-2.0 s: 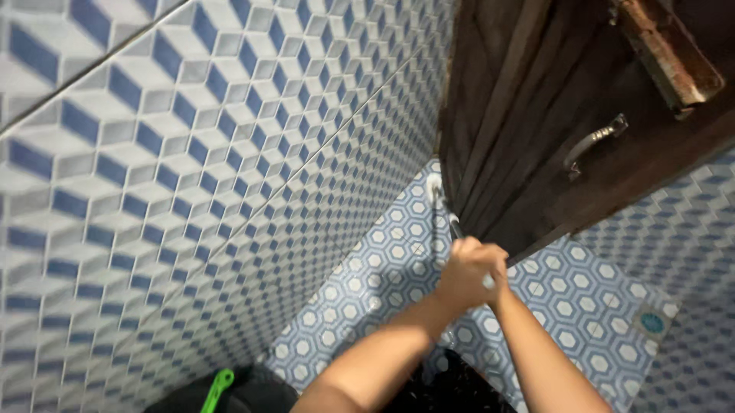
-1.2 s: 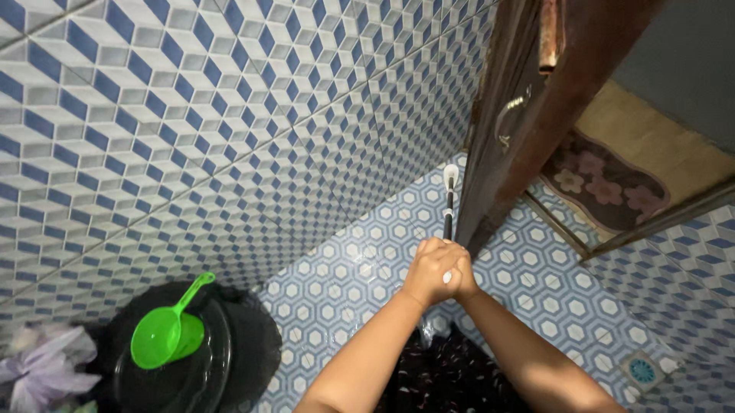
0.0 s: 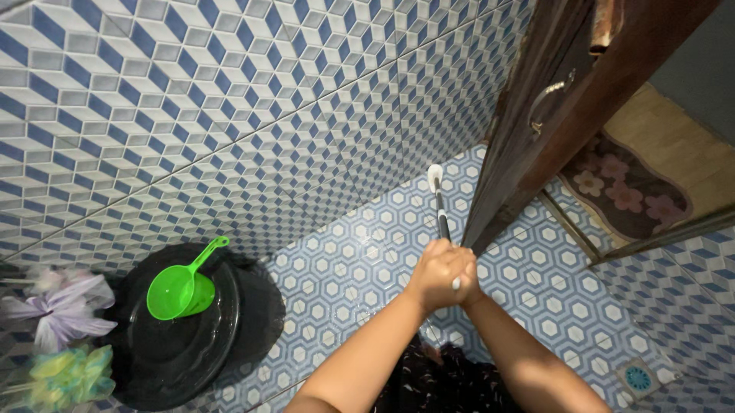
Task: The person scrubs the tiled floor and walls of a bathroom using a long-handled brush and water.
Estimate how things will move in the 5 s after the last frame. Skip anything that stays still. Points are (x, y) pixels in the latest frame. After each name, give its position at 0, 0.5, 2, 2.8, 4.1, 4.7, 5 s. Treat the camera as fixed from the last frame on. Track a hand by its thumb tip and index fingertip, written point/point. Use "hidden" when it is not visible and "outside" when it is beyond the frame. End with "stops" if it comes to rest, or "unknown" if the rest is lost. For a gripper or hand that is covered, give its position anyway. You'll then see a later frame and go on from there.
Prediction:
long-handled scrub brush: (443, 226) (436, 245) (468, 236) (529, 282) (485, 286) (483, 291) (535, 277)
dark brown wooden door: (568, 109) (568, 109) (568, 109) (568, 109) (568, 109) (568, 109) (586, 105)
left hand: (470, 268)/(472, 267) (481, 299)/(482, 297) (530, 246)/(524, 248) (521, 316)/(482, 256) (487, 282)/(489, 271) (489, 281)/(477, 280) (543, 273)/(538, 269)
right hand: (437, 256)/(435, 263) (445, 255)/(451, 265) (467, 245)/(465, 243) (568, 284)/(568, 279) (547, 316)/(545, 313) (562, 324)/(569, 321) (617, 274)/(577, 227)

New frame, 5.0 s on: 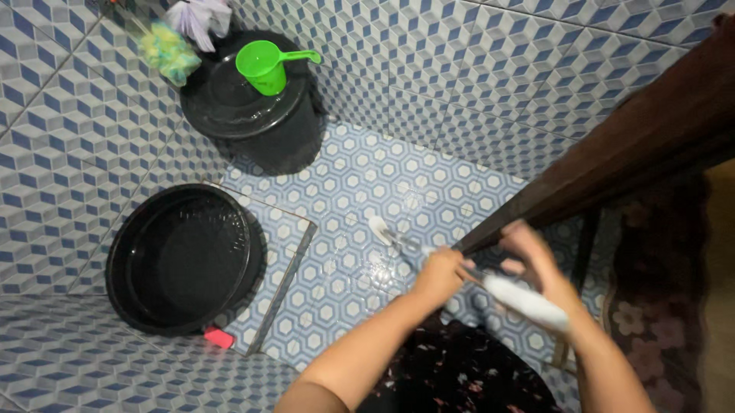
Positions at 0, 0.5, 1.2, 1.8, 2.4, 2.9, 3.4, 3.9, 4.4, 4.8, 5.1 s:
long-handled scrub brush: (454, 266) (446, 253) (456, 266) (599, 324) (649, 387) (599, 376) (512, 335) (623, 370) (548, 325) (586, 341) (469, 291)
dark brown wooden door: (626, 149) (649, 131) outside stops
left hand: (462, 270)/(462, 264) (454, 254)/(449, 251) (462, 269)/(455, 261) (587, 315)/(577, 313) (632, 382)/(633, 370) (574, 364)/(583, 354) (504, 324)/(504, 321) (606, 357)/(598, 352) (528, 318)/(535, 305) (562, 329)/(566, 317) (470, 300)/(463, 280)
right hand: (502, 292)/(514, 237) (479, 237)/(529, 203) (495, 291)/(501, 293) (723, 375)/(707, 377) outside outside (598, 398)/(594, 399) outside (637, 371)/(625, 368) (683, 392)/(673, 391) (527, 341)/(527, 341)

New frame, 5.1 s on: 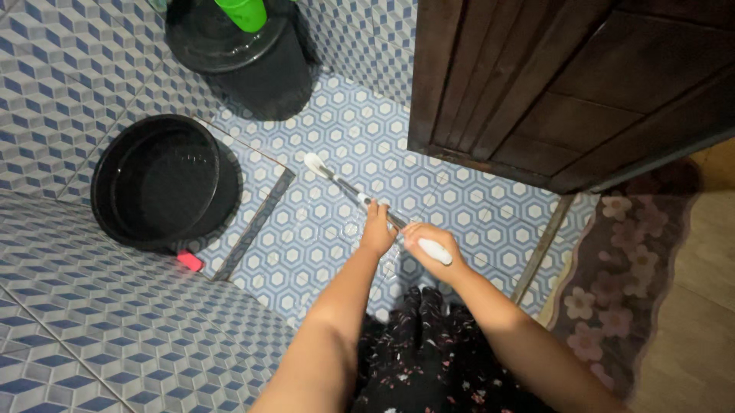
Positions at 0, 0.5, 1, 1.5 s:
long-handled scrub brush: (379, 209) (429, 253) (440, 235) (404, 197)
left hand: (392, 227)/(387, 207) (440, 257)/(441, 249) (451, 245)/(441, 236) (419, 219)/(412, 187)
right hand: (407, 243)/(407, 243) (457, 282)/(456, 283) (468, 266)/(466, 267) (421, 228)/(422, 231)

